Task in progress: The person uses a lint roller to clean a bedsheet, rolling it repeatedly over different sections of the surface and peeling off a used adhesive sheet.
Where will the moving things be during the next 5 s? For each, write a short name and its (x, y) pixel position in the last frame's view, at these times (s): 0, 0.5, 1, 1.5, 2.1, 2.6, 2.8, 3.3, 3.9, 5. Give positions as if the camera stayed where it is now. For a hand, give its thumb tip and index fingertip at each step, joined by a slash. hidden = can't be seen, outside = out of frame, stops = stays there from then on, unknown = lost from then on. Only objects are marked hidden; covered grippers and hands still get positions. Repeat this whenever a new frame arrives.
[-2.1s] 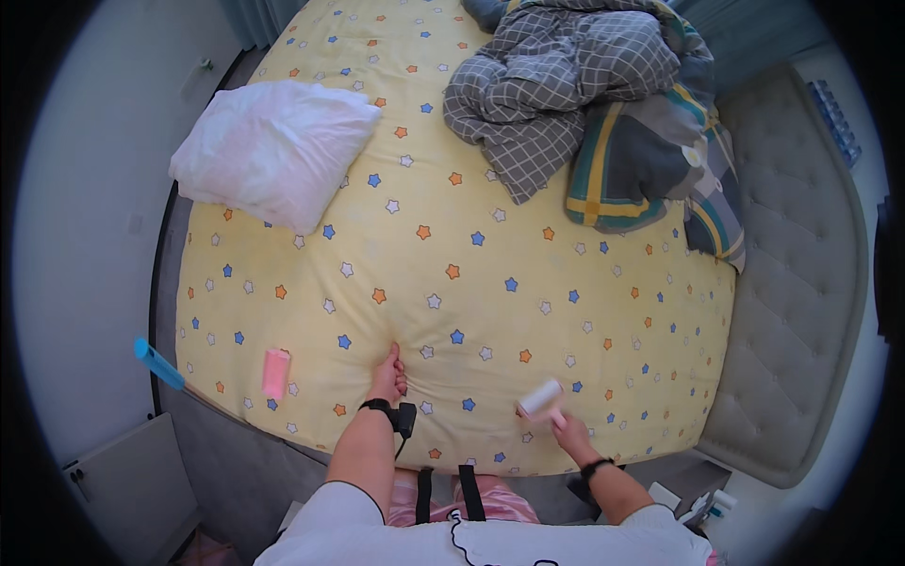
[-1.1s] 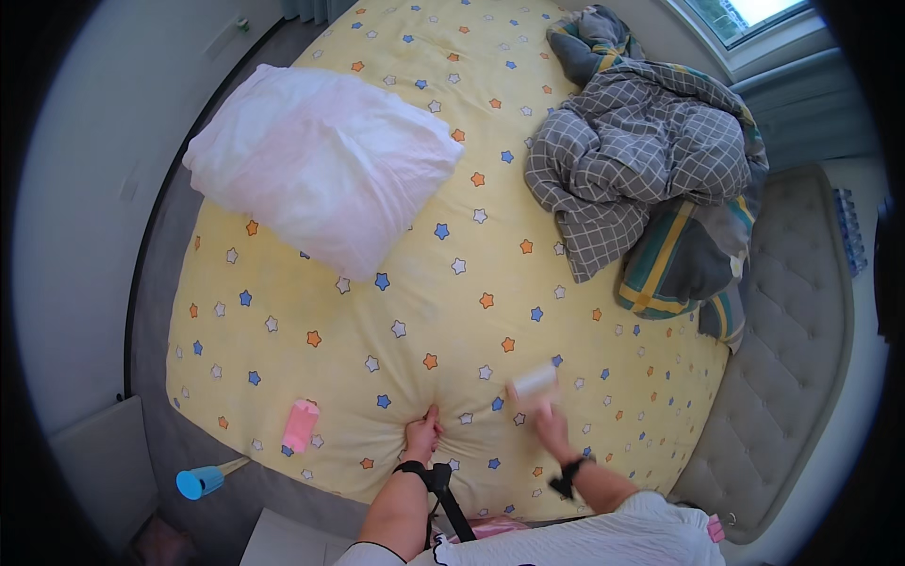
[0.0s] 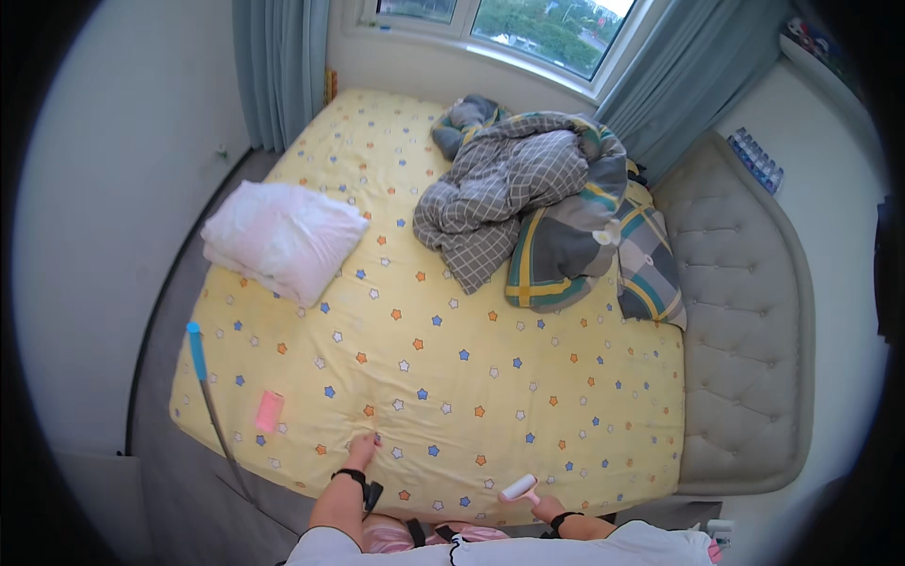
pink lint roller: (520, 490) (465, 441) (454, 516) (474, 516) (492, 509) (523, 437) (491, 438) (421, 453) (484, 432) (584, 385)
left hand: (374, 436)/(380, 447) (390, 472)/(396, 467) (411, 551)/(408, 512) (423, 548)/(432, 501) (433, 498)/(464, 499) (463, 503)/(469, 496) (455, 476)/(454, 475) (407, 468)/(402, 470) (470, 437)/(455, 445) (579, 386)/(566, 394)
right hand: (534, 510)/(534, 509) (494, 485)/(498, 478) (504, 548)/(519, 544) (514, 549)/(533, 548) (516, 554)/(532, 550) (481, 498)/(489, 482) (440, 486)/(456, 464) (431, 525)/(432, 520) (571, 467)/(585, 462) (582, 457)/(596, 448)

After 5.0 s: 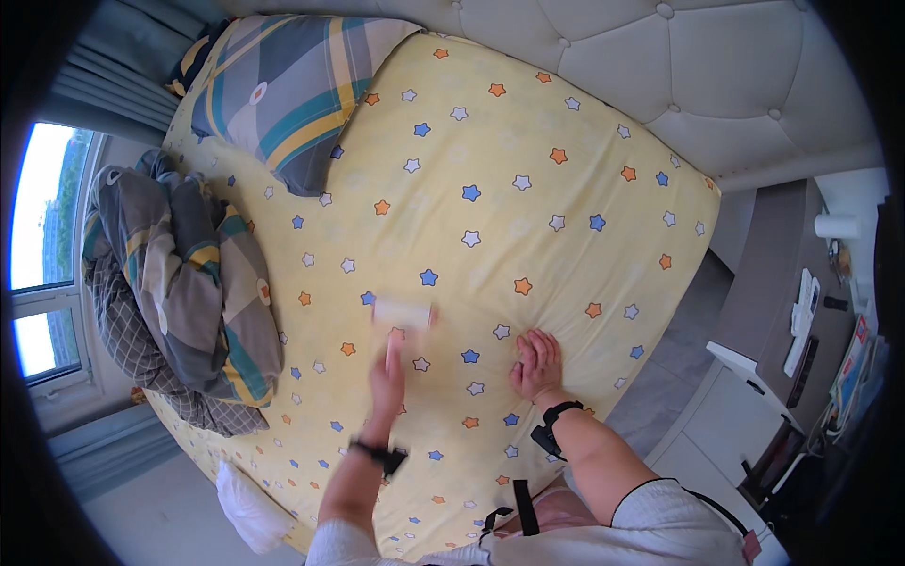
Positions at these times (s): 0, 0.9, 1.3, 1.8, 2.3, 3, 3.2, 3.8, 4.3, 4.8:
pink lint roller: (403, 318) (374, 286) (382, 301) (407, 288) (395, 416) (418, 278) (395, 457) (532, 192) (424, 462) (576, 232)
left hand: (393, 348)/(400, 366) (369, 321)/(378, 334) (372, 334)/(384, 356) (396, 317)/(399, 336) (390, 434)/(396, 451) (411, 313)/(412, 336) (388, 468)/(395, 486) (512, 214)/(499, 250) (418, 477)/(418, 494) (567, 263)/(548, 288)
right hand: (520, 365)/(521, 339) (521, 364)/(521, 338) (521, 362)/(522, 337) (519, 364)/(520, 339) (517, 364)/(517, 339) (518, 363)/(520, 339) (513, 365)/(514, 342) (515, 364)/(517, 344) (598, 373)/(608, 353) (591, 364)/(600, 343)

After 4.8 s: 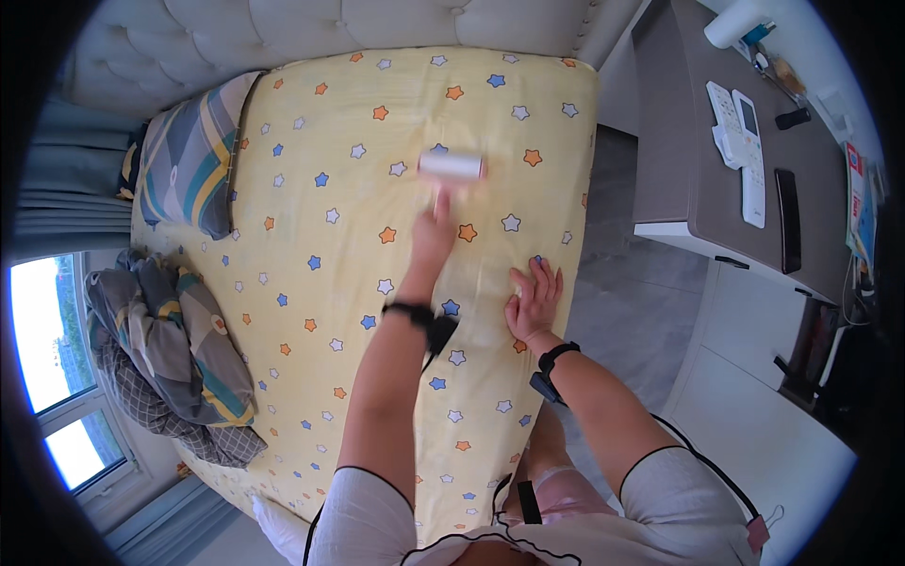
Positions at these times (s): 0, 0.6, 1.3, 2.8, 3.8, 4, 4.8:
pink lint roller: (450, 170) (480, 211) (426, 408) (480, 269) (469, 309) (507, 260) (519, 335)
left hand: (445, 201)/(447, 233) (470, 244)/(466, 268) (420, 429)/(423, 444) (470, 296)/(466, 326) (462, 333)/(454, 351) (497, 288)/(482, 310) (498, 377)/(504, 386)
right hand: (520, 299)/(519, 273) (521, 300)/(521, 274) (519, 301)/(519, 274) (545, 311)/(563, 293) (538, 326)/(563, 309) (541, 326)/(565, 309) (528, 389)/(541, 369)

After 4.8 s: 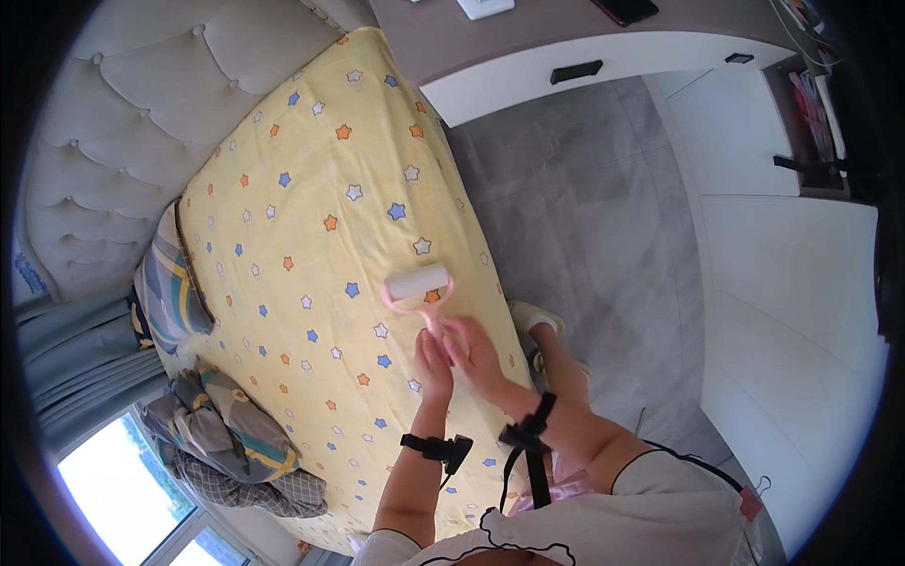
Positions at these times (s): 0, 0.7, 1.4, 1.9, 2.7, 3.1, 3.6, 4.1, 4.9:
pink lint roller: (419, 286) (448, 261) (456, 229) (499, 346) (473, 181) (496, 295) (486, 237) (476, 191) (536, 444)
left hand: (425, 334)/(442, 340) (394, 291)/(394, 287) (403, 284)/(400, 282) (397, 280)/(395, 280) (399, 273)/(397, 273) (393, 285)/(392, 286) (399, 289)/(397, 288) (399, 282)/(398, 281) (446, 380)/(436, 377)
right hand: (451, 332)/(454, 306) (465, 296)/(467, 278) (477, 241)/(478, 231) (516, 367)/(516, 352) (493, 205)/(491, 221) (515, 300)/(508, 309) (495, 235)/(491, 241) (490, 212)/(491, 228) (548, 451)/(542, 453)

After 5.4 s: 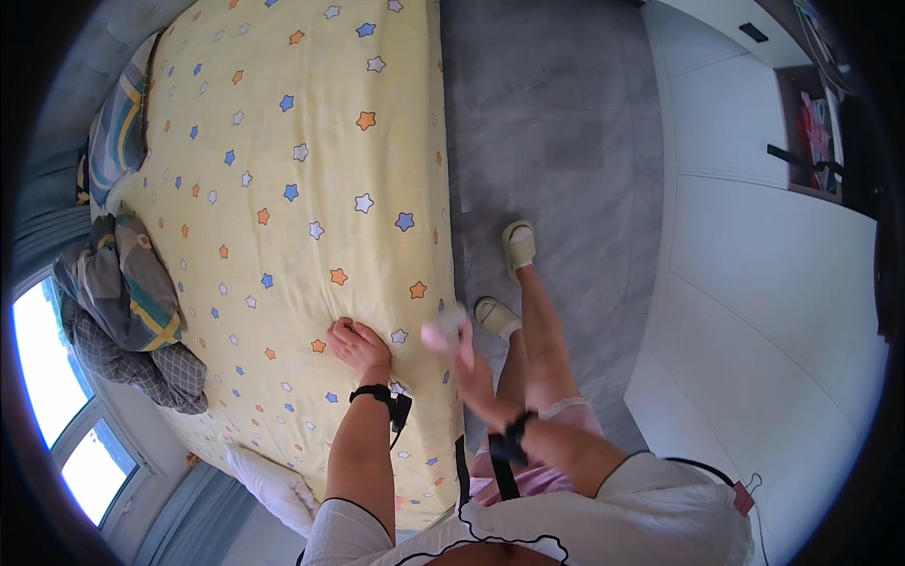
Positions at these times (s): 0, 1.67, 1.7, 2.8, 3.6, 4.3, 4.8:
pink lint roller: (447, 328) (426, 296) (431, 321) (360, 195) (389, 220) (287, 128) (420, 135)
left hand: (356, 325)/(348, 322) (356, 323)/(347, 320) (356, 323)/(347, 321) (374, 320)/(362, 315) (379, 319)/(368, 317) stops
right hand: (452, 350)/(456, 344) (428, 328)/(427, 308) (430, 338)/(429, 317) (382, 234)/(374, 217) (402, 252)/(403, 248) (316, 144)/(324, 144) (444, 143)/(437, 138)

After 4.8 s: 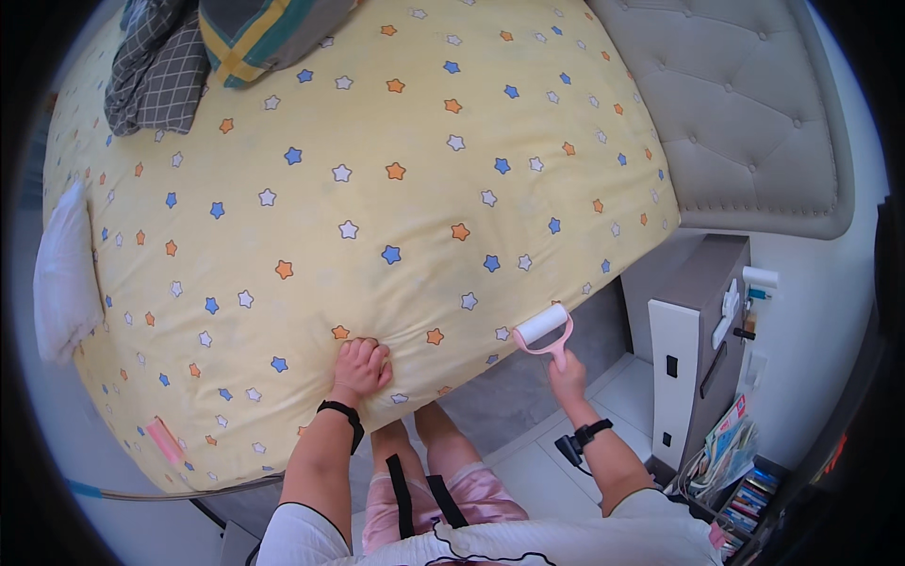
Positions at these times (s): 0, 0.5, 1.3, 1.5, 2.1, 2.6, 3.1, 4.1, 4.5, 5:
pink lint roller: (544, 330) (359, 232) (305, 263) (504, 256) (254, 276) (188, 166) (464, 247) (157, 322) (327, 249) (191, 406)
left hand: (386, 362)/(384, 351) (389, 361)/(382, 351) (367, 364)/(362, 364) (257, 390)/(253, 393) (255, 394)/(248, 394) (259, 392)/(253, 393) (264, 391)/(258, 391) (258, 389)/(251, 389) (255, 388)/(251, 389) (291, 411)/(295, 422)
right hand: (548, 352)/(547, 344) (404, 252)/(402, 246) (342, 260)/(341, 254) (518, 263)/(512, 251) (278, 271)/(279, 266) (226, 179)/(215, 171) (483, 253)/(474, 241) (182, 315)/(178, 314) (348, 254)/(343, 246) (204, 379)/(206, 374)

